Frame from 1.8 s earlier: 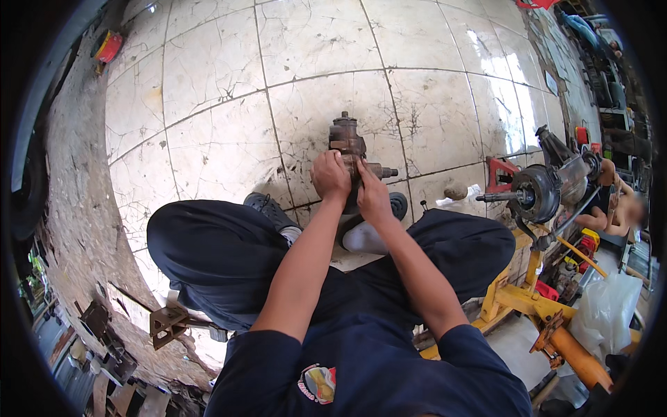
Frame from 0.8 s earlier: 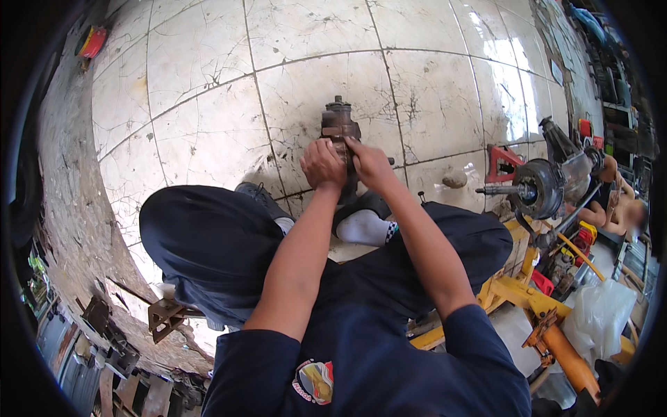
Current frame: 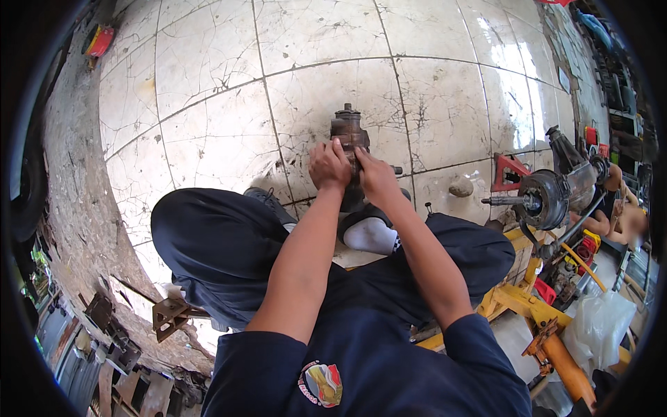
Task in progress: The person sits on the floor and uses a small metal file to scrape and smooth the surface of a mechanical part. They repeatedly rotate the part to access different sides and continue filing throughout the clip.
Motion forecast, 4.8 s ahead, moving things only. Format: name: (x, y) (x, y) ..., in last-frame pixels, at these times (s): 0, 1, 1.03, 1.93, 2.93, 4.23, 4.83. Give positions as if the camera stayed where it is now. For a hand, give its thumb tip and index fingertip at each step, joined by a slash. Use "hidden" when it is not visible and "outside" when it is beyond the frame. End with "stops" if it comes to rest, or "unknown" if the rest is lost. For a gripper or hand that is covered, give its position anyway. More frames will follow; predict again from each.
small flat brown abrasive file: (356, 151) (352, 157) (352, 156) (360, 169) (356, 175) (358, 166) (352, 152)
right hand: (365, 173)/(358, 150) (365, 171)/(351, 150) (365, 174)/(351, 152) (369, 202)/(359, 173) (367, 205)/(353, 175) (366, 194)/(356, 167) (361, 179)/(350, 154)

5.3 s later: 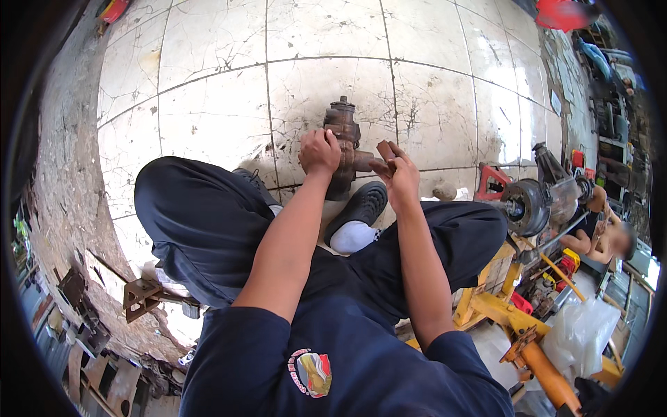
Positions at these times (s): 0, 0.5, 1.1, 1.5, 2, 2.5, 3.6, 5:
rusty metal steering gearbox: (343, 147) (345, 145) (341, 148) (342, 156) (334, 159) stops
small flat brown abrasive file: (387, 152) (374, 154) (380, 171) (379, 165) (339, 152) (342, 158) (336, 160) (332, 154)
left hand: (329, 132)/(325, 137) (335, 128)/(328, 131) (331, 133)/(327, 136) (331, 143)/(326, 148) (310, 150)/(318, 156) (310, 151)/(316, 157) (310, 153)/(317, 160) (311, 154)/(314, 155)
right hand: (391, 160)/(389, 142) (386, 170)/(376, 146) (386, 186)/(376, 166) (376, 173)/(374, 161) (345, 159)/(343, 149) (345, 160)/(345, 160) (339, 162)/(342, 167) (337, 155)/(336, 156)

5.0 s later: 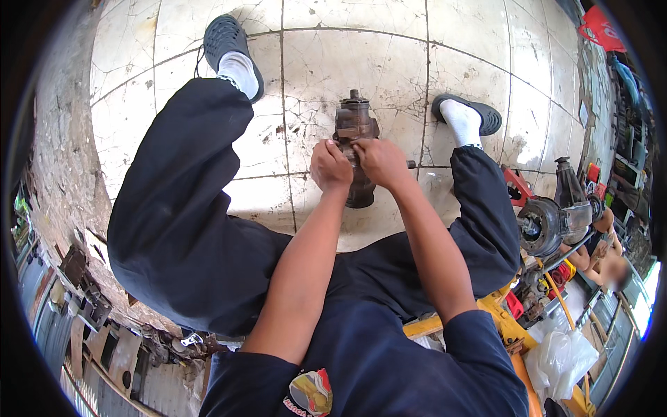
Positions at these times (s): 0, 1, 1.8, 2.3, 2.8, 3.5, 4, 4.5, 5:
small flat brown abrasive file: (354, 145) (352, 151) (348, 149) (353, 153) (346, 149) (356, 153) (349, 148) (358, 153) (341, 149)
left hand: (330, 141)/(332, 141) (331, 151)/(320, 131) (334, 152)/(325, 133) (331, 151)/(326, 133) (333, 150)/(336, 140) (330, 149)/(334, 143) (333, 149)/(337, 144) (332, 151)/(334, 144) (332, 155)/(332, 141)

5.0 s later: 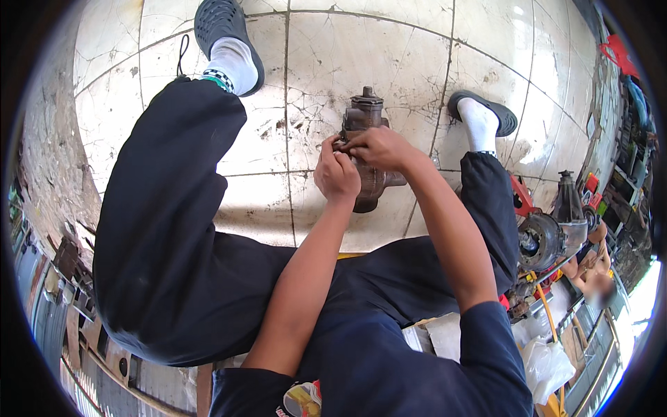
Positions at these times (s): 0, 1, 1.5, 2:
small flat brown abrasive file: (346, 149) (357, 153) (357, 154) (366, 154)
right hand: (358, 158)/(352, 155) (374, 159)/(363, 156) (368, 158)/(360, 153) (374, 156)/(364, 152)

